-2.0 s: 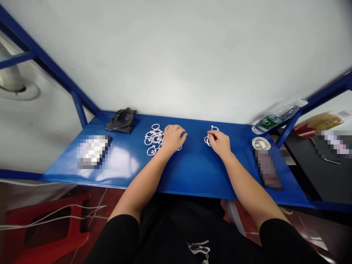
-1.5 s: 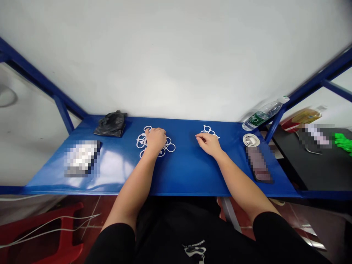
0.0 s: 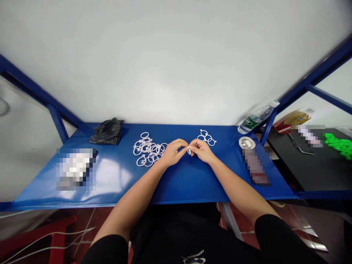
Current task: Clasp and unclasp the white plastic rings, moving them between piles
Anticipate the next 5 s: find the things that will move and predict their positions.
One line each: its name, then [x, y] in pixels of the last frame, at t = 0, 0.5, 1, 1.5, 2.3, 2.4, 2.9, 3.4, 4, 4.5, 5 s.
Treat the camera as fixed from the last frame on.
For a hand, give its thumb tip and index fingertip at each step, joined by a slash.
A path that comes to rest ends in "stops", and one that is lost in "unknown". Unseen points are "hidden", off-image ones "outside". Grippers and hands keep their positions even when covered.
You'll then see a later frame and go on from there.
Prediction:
white plastic ring: [189, 151] [198, 141] [186, 136] [190, 137] [197, 136] [197, 136] [197, 136] [197, 136] [197, 136] hidden hidden
white plastic ring: hidden hidden hidden hidden [168, 143] [168, 142] [180, 137] [183, 144] [183, 146] [198, 143] hidden
left hand: [189, 147]/[188, 149] [180, 142]/[180, 139] [169, 140]/[167, 137] [170, 146]/[167, 139] [167, 139]/[166, 141] [166, 139]/[166, 139] [178, 137]/[174, 133] [186, 149]/[187, 138] [185, 146]/[188, 145] [175, 143]/[175, 139] [171, 149]/[172, 148]
right hand: [188, 147]/[189, 147] [195, 140]/[192, 137] [193, 141]/[192, 136] [183, 152]/[183, 142] [182, 154]/[179, 150] [182, 155]/[179, 151] [182, 151]/[181, 146] [187, 146]/[183, 145] [187, 146]/[185, 149] [199, 140]/[194, 137] [189, 147]/[186, 146]

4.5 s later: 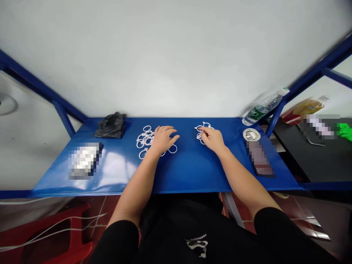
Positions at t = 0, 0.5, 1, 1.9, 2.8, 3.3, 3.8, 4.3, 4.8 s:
white plastic ring: [173, 148] [173, 148] [177, 141] [192, 143] [192, 144] [189, 138] [189, 143] [198, 134] hidden
left hand: [178, 135]/[177, 132] [174, 142]/[175, 141] [176, 138]/[179, 139] [189, 140]/[193, 139] [192, 139]/[192, 141] [190, 138]/[188, 138] [191, 140]/[186, 138] [181, 138]/[183, 133] [168, 136]/[170, 137]
right hand: [202, 132]/[197, 129] [192, 140]/[188, 138] [188, 145]/[184, 143] [192, 138]/[186, 137] [193, 137]/[190, 137] [190, 138]/[190, 138] [189, 140]/[189, 141] [196, 133]/[198, 133] [195, 135]/[194, 136]

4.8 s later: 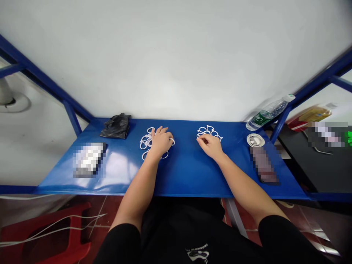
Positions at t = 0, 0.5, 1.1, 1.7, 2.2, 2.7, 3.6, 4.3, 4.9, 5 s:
white plastic ring: [171, 142] [192, 142] [190, 144] [195, 142] [196, 146] [195, 145] hidden hidden hidden hidden
white plastic ring: hidden hidden hidden hidden hidden hidden [174, 136] [191, 145] [194, 141] [195, 140]
left hand: [171, 139]/[173, 139] [192, 138]/[194, 139] [193, 142]/[195, 141] [193, 142]/[197, 143] [195, 142]/[194, 143] [194, 141]/[194, 143] [177, 135]/[178, 136] [193, 142]/[194, 142] [192, 144]/[193, 143] [191, 144]/[192, 145]
right hand: [198, 139]/[198, 140] [191, 145]/[191, 146] [195, 142]/[192, 143] [195, 141]/[195, 142] [196, 141]/[193, 143] [195, 141]/[194, 143] [196, 140]/[194, 141] [194, 142]/[193, 142] [195, 140]/[194, 139] [196, 138]/[196, 137]

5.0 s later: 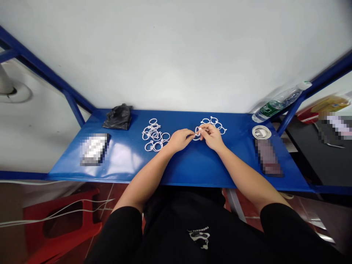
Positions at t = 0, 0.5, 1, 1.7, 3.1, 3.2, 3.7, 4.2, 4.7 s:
white plastic ring: [198, 131] [205, 130] [197, 132] [196, 138] hidden hidden hidden hidden hidden
white plastic ring: [196, 137] [193, 127] [185, 128] [175, 130] [194, 133] [196, 133] [194, 136] [209, 128] hidden
left hand: [194, 136]/[195, 136] [191, 131]/[190, 132] [184, 132]/[183, 131] [195, 134]/[195, 139] [195, 133]/[196, 131] [195, 133]/[196, 132] [196, 133]/[195, 136] [179, 127]/[178, 123] [162, 134]/[164, 132]
right hand: [199, 129]/[199, 129] [209, 120]/[210, 121] [198, 128]/[199, 128] [196, 134]/[197, 135] [198, 132]/[195, 132] [198, 132]/[195, 132] [198, 133]/[194, 134] [208, 125]/[207, 126] [204, 129]/[202, 127]

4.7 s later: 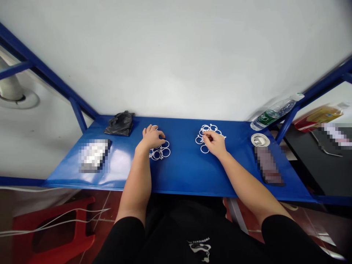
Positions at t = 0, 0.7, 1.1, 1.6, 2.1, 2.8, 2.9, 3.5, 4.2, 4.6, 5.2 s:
white plastic ring: hidden [190, 140] [194, 138] [196, 140] [203, 135] hidden hidden hidden hidden hidden hidden
white plastic ring: [155, 128] [155, 128] [155, 128] [155, 128] [157, 128] [184, 128] [197, 137] [198, 136] [197, 137] [198, 136] hidden
left hand: [163, 140]/[164, 138] [189, 137]/[190, 132] [193, 140]/[194, 137] [194, 140]/[196, 138] [160, 129]/[158, 128] [182, 132]/[182, 130] [193, 140]/[193, 138] [193, 138]/[193, 136] [193, 140]/[192, 142] [192, 140]/[193, 140] [159, 130]/[156, 128]
right hand: [204, 136]/[202, 134] [194, 145]/[191, 140] [195, 143]/[191, 142] [199, 141]/[194, 140] [206, 134]/[202, 133] [199, 139]/[198, 131] [197, 141]/[195, 132] [198, 141]/[197, 143] [198, 140]/[198, 145] [198, 139]/[198, 143] [205, 135]/[202, 134]

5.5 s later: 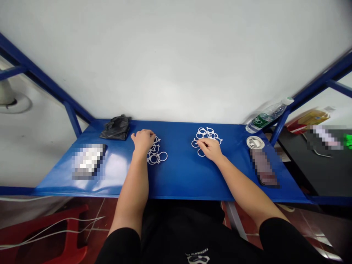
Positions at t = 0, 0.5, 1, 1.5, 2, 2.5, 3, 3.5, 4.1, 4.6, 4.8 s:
white plastic ring: hidden [188, 144] [194, 144] [192, 147] [201, 142] hidden hidden hidden hidden hidden hidden
white plastic ring: hidden hidden hidden hidden hidden hidden hidden [159, 137] [191, 142] stops
left hand: [154, 134]/[154, 136] [188, 138]/[187, 138] [195, 147]/[194, 142] [194, 144]/[193, 145] [186, 140]/[185, 136] [158, 137]/[156, 138] [157, 133]/[156, 135] [162, 138]/[161, 136] [189, 141]/[190, 141] [194, 144]/[194, 145] [194, 144]/[194, 143]
right hand: [198, 141]/[196, 144] [191, 149]/[188, 138] [195, 143]/[192, 141] [194, 144]/[193, 146] [201, 139]/[200, 139] [203, 139]/[203, 142] [198, 141]/[198, 145] [198, 142]/[198, 145] [194, 145]/[192, 145] stops

